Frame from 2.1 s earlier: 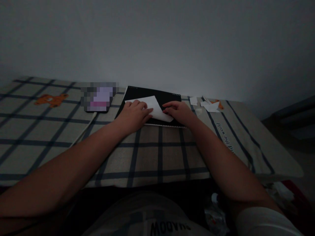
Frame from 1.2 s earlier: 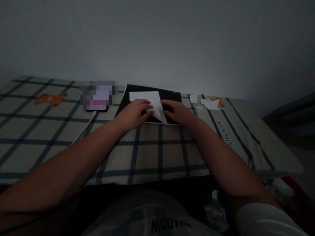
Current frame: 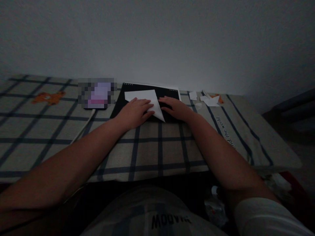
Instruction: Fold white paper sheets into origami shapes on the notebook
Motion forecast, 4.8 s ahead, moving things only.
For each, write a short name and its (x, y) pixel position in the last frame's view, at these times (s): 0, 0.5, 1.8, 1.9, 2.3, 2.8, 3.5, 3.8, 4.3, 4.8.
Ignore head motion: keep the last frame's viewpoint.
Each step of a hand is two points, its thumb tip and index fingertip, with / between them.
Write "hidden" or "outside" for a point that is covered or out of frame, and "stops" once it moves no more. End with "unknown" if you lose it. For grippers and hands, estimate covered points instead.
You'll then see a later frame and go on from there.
right hand: (162, 109)/(155, 102) (165, 105)/(168, 95) (161, 111)/(156, 108) (161, 111)/(156, 107) (160, 110)/(155, 106) stops

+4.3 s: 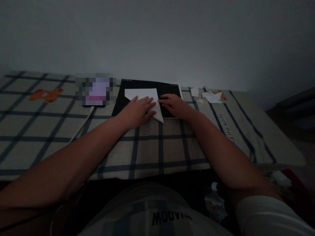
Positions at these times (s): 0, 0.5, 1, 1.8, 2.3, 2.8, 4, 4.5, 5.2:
folded white paper sheet: (148, 99) (148, 99) (147, 98) (148, 98) (148, 98) (147, 98) (145, 96) (145, 94) (143, 92)
left hand: (153, 112)/(156, 104) (153, 112)/(155, 103) (153, 112)/(156, 103) (153, 112)/(154, 103) (153, 112)/(155, 103) (153, 112)/(155, 103) (152, 112)/(152, 99) (152, 107)/(152, 96) (153, 106)/(153, 105)
right hand: (163, 105)/(155, 102) (162, 106)/(155, 102) (162, 106)/(155, 103) (161, 106)/(155, 102) (161, 103)/(156, 101) (159, 106)/(155, 99) (158, 111)/(154, 109) (159, 105)/(153, 103) (160, 106)/(154, 106)

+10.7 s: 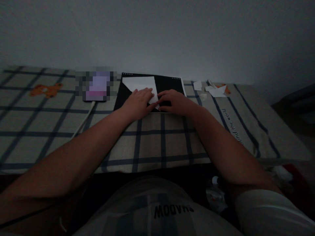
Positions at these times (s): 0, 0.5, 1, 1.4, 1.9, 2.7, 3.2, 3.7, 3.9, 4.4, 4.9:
right hand: (159, 109)/(155, 106) (158, 107)/(155, 105) (158, 107)/(155, 106) (158, 108)/(155, 106) (161, 105)/(157, 106) (159, 101)/(155, 99) (158, 99)/(156, 96) (157, 98)/(155, 93) (157, 98)/(152, 90) (156, 100)/(152, 90) (157, 100)/(153, 83)

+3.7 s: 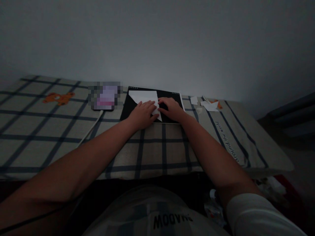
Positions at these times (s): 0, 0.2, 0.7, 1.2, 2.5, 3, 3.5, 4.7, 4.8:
left hand: (157, 114)/(156, 107) (157, 114)/(156, 107) (157, 114)/(156, 107) (157, 114)/(156, 108) (157, 114)/(156, 108) (157, 114)/(156, 107) (157, 114)/(155, 107) (132, 98)/(133, 96) (132, 97)/(132, 97)
right hand: (159, 110)/(157, 104) (159, 109)/(155, 102) (158, 111)/(154, 102) (159, 111)/(156, 96) (161, 108)/(154, 104) stops

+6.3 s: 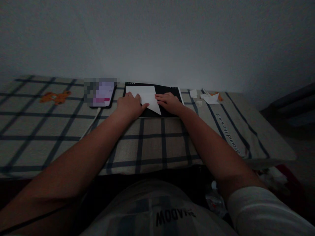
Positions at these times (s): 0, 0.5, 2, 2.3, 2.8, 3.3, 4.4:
left hand: (148, 104)/(138, 97) (154, 109)/(137, 95) (158, 112)/(149, 99) (152, 108)/(146, 97) (140, 101)/(134, 92) (137, 99)/(131, 92) (150, 106)/(141, 108)
right hand: (158, 102)/(153, 97) (157, 106)/(152, 97) (157, 109)/(151, 102) stops

